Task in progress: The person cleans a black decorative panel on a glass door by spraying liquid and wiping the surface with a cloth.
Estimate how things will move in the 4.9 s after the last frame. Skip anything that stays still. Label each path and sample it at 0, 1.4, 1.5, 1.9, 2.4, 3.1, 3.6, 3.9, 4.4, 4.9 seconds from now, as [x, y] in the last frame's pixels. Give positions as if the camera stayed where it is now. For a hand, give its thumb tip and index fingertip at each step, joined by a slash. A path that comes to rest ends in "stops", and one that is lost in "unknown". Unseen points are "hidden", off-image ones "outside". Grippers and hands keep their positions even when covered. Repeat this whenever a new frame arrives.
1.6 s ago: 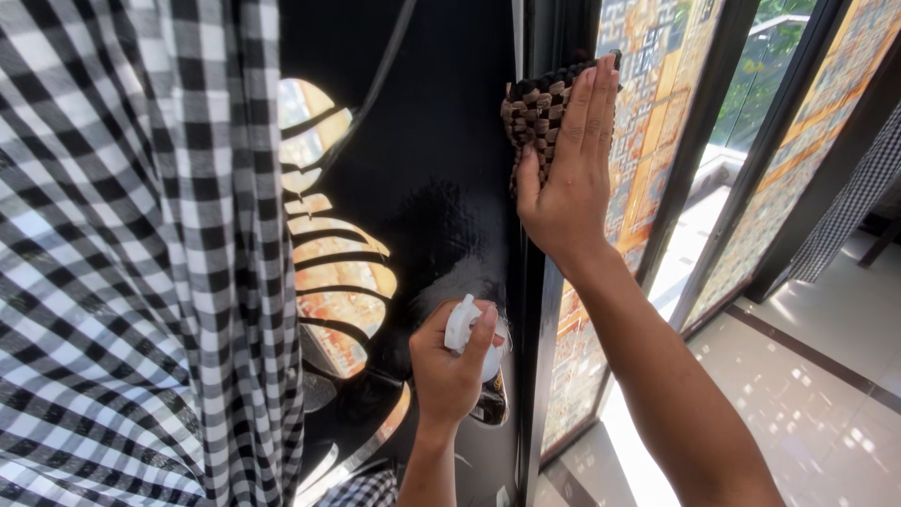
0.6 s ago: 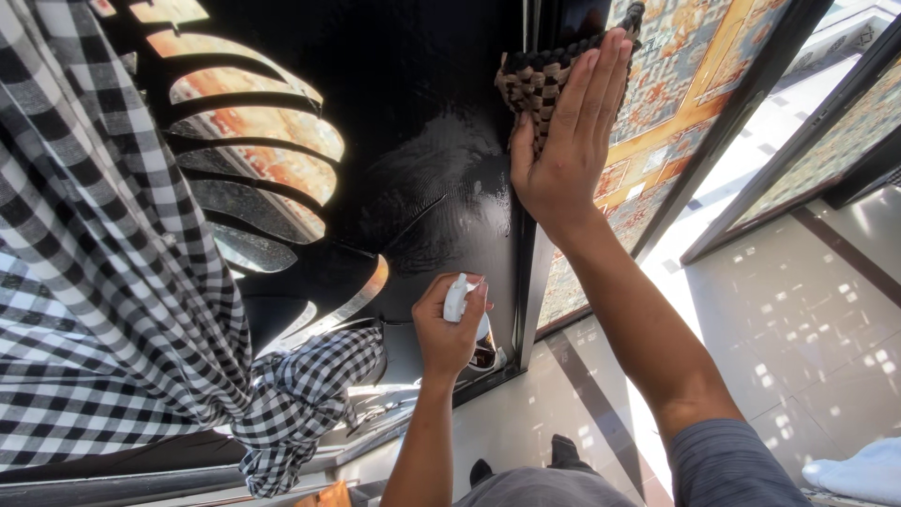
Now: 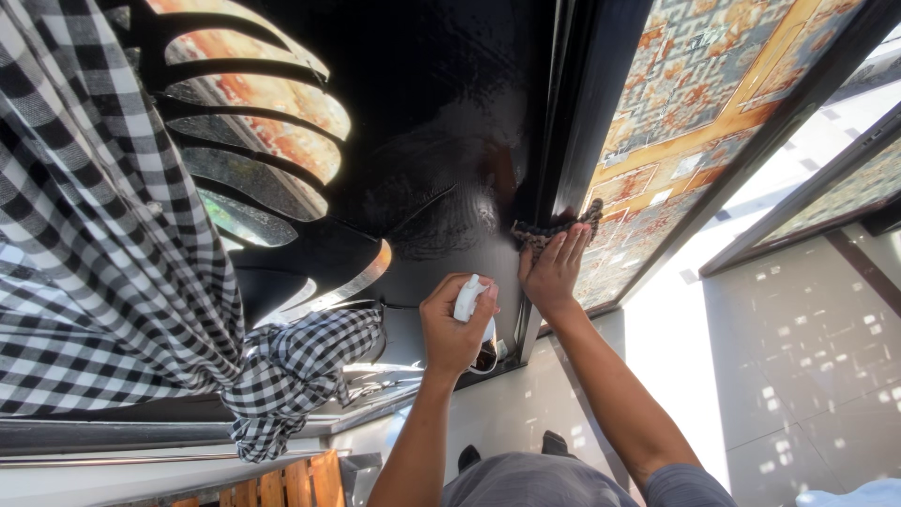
white-topped spray bottle: [473, 310] [479, 314] [477, 314] [483, 317] [507, 313] [538, 314] [518, 305] [494, 313] [449, 330] [379, 355]
brown and black woven cloth: [555, 234] [589, 127] [599, 115] [565, 231] [602, 143] [583, 243] [587, 185] [575, 213] [569, 252] [458, 242]
left hand: [493, 290]/[491, 286] [498, 291]/[497, 287] [498, 291]/[497, 287] [502, 297]/[502, 292] [529, 293]/[526, 288] [553, 290]/[549, 287] [539, 284]/[522, 279] [515, 288]/[503, 293] [470, 309]/[459, 319] [401, 339]/[390, 339]
right hand: [529, 244]/[564, 232] [557, 141]/[631, 112] [563, 132]/[644, 104] [539, 233]/[599, 203] [564, 149]/[639, 105] [559, 246]/[609, 216] [552, 189]/[618, 143] [546, 219]/[598, 175] [540, 260]/[595, 227] [432, 251]/[477, 216]

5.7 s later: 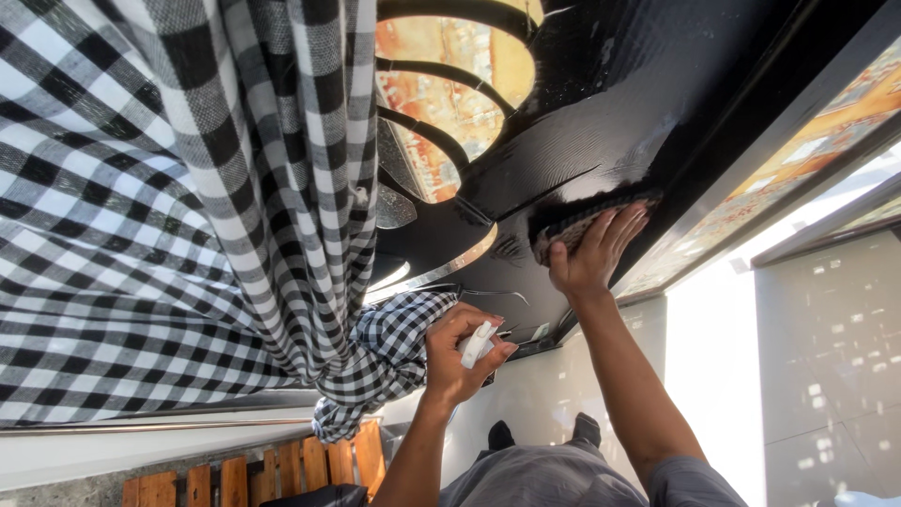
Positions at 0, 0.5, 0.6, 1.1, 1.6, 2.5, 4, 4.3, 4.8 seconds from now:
white-topped spray bottle: [479, 348] [473, 360] [467, 362] [471, 366] [486, 374] [513, 386] [509, 491] outside outside
brown and black woven cloth: [591, 228] [506, 245] [524, 249] [547, 192] [569, 246] [602, 203] [585, 225] [522, 283] [387, 488]
left hand: [513, 346]/[497, 325] [508, 361]/[494, 335] [502, 363]/[488, 337] [502, 361]/[490, 338] [513, 362]/[499, 346] [543, 372]/[523, 355] [541, 471]/[522, 456] [543, 495]/[524, 479] outside
right hand: [552, 241]/[610, 206] [459, 279]/[508, 242] [479, 279]/[530, 245] [499, 217]/[563, 178] [530, 265]/[582, 236] [555, 226]/[623, 188] [544, 239]/[620, 194] [515, 275]/[546, 263] [391, 465]/[426, 474]

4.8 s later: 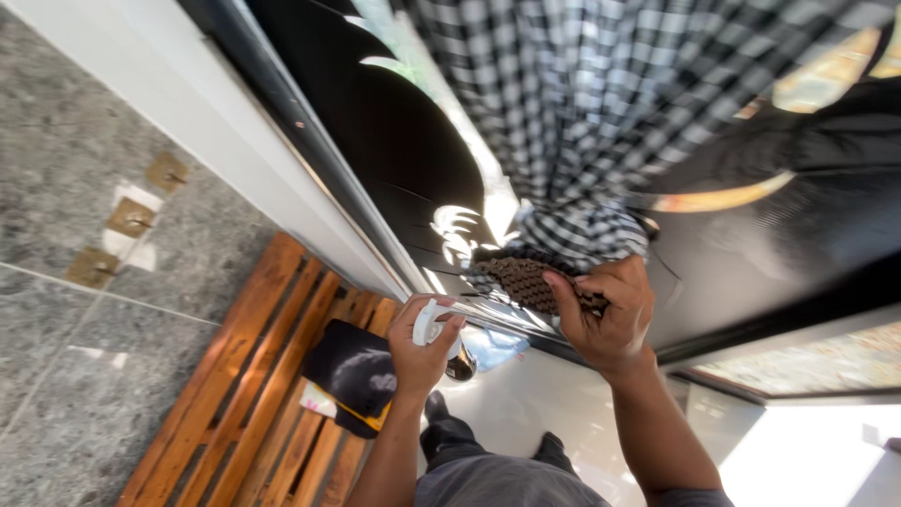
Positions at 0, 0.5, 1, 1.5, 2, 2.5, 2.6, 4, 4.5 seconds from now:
white-topped spray bottle: [438, 332] [303, 237] [281, 183] [289, 189] [284, 184] [301, 198] [297, 191] [280, 195] [257, 195]
brown and black woven cloth: [542, 282] [402, 108] [382, 110] [449, 130] [458, 133] [468, 133] [467, 132] [459, 127] [346, 91]
left hand: [462, 317]/[452, 304] [323, 222]/[319, 213] [301, 175]/[301, 164] [313, 171]/[307, 178] [305, 179]/[305, 168] [324, 182]/[316, 187] [318, 182]/[318, 177] [299, 191]/[300, 179] [274, 183]/[278, 178]
right hand: [547, 274]/[586, 278] [413, 104]/[428, 107] [381, 98]/[388, 90] [423, 145]/[455, 108] [439, 146]/[474, 113] [447, 148]/[485, 115] [447, 150]/[484, 116] [432, 145]/[475, 111] [325, 112]/[321, 72]

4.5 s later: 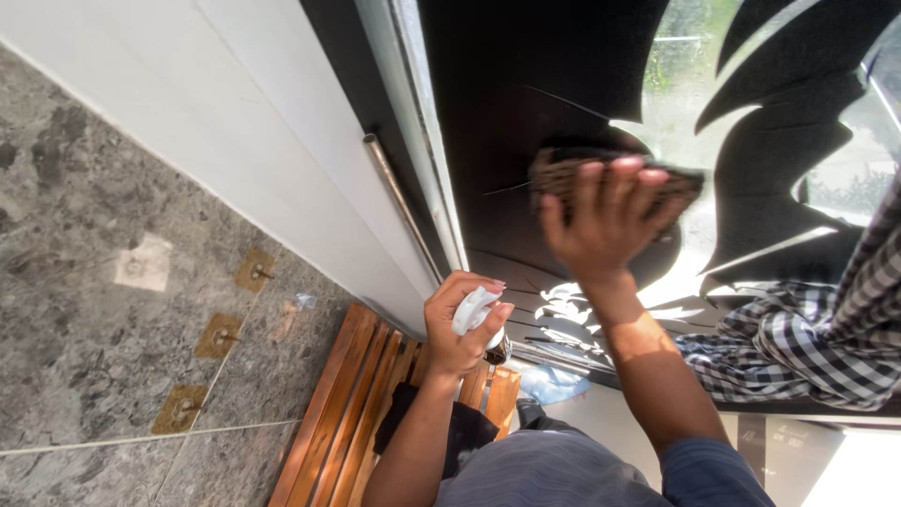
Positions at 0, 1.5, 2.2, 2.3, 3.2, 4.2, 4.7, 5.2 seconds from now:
white-topped spray bottle: [479, 317] [425, 294] [439, 280] [441, 280] [419, 269] [407, 280] [401, 278] [403, 273]
brown and black woven cloth: [612, 189] [541, 209] [548, 161] [541, 184] [523, 176] [485, 177] [596, 139] [490, 148]
left hand: [508, 304]/[501, 291] [449, 276]/[446, 270] [466, 266]/[460, 258] [468, 266]/[462, 258] [445, 253]/[441, 247] [434, 266]/[430, 259] [428, 261]/[424, 257] [427, 257]/[422, 253]
right hand: [555, 204]/[595, 170] [499, 224]/[506, 196] [488, 164]/[498, 125] [489, 188]/[497, 151] [471, 180]/[480, 142] [429, 180]/[429, 145] [531, 144]/[556, 95] [431, 152]/[431, 110]

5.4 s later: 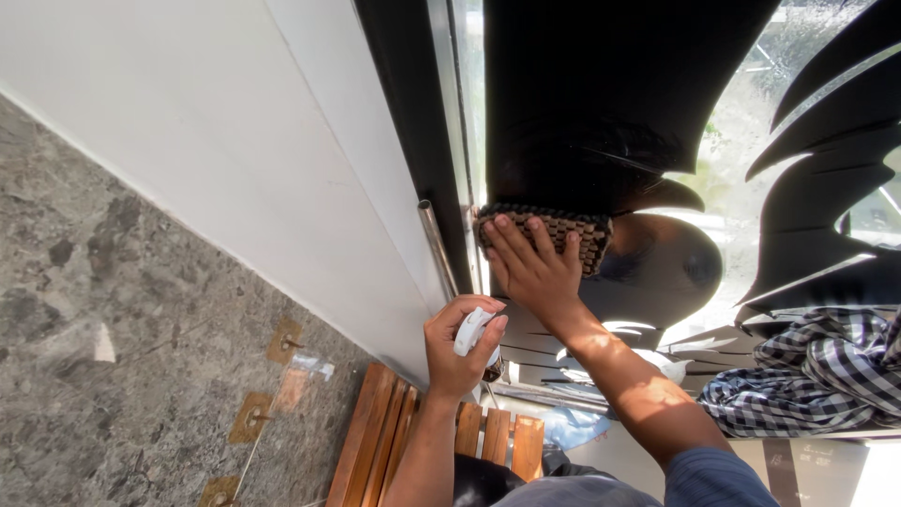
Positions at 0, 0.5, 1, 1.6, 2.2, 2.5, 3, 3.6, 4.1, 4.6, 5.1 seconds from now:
white-topped spray bottle: [477, 337] [486, 335] [481, 338] [492, 343] [484, 349] [479, 340] [488, 321] [495, 336] [483, 339] [483, 336] [477, 330]
brown and black woven cloth: [545, 241] [639, 195] [542, 190] [618, 223] [542, 203] [536, 239] [581, 95] [626, 203] [561, 151] [622, 211] [561, 163]
left hand: [502, 317]/[495, 312] [514, 319]/[506, 311] [507, 319]/[500, 312] [519, 325]/[515, 320] [510, 329]/[504, 324] [507, 319]/[503, 314] [521, 298]/[514, 290] [525, 315]/[520, 308] [508, 313]/[504, 305] [511, 311]/[505, 304] [504, 306]/[497, 300]
right hand: [493, 249]/[491, 218] [569, 211]/[577, 166] [480, 204]/[477, 157] [552, 238]/[556, 199] [480, 216]/[477, 176] [488, 252]/[478, 219] [497, 108]/[485, 33] [555, 223]/[555, 178] [483, 164]/[472, 106] [549, 229]/[550, 183] [480, 174]/[478, 117]

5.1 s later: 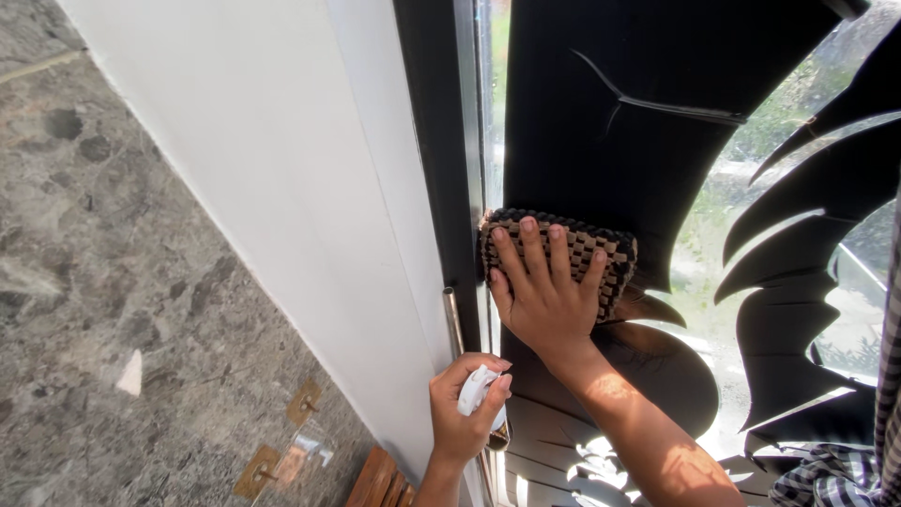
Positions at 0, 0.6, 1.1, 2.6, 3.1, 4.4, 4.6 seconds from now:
white-topped spray bottle: [481, 396] [469, 399] [463, 404] [469, 403] [474, 386] [480, 380] [475, 376]
brown and black woven cloth: [558, 265] [533, 329] [541, 242] [539, 292] [558, 280] [564, 209] [558, 237]
left hand: [506, 377]/[501, 372] [493, 377]/[490, 372] [487, 382]/[481, 376] [492, 383]/[487, 378] [494, 359]/[493, 355] [505, 351]/[503, 348] [502, 350]/[500, 348]
right hand: [496, 267]/[498, 226] [493, 339]/[483, 309] [482, 250]/[476, 201] [483, 300]/[484, 263] [502, 286]/[498, 240] [490, 215]/[491, 158] [492, 249]/[494, 197]

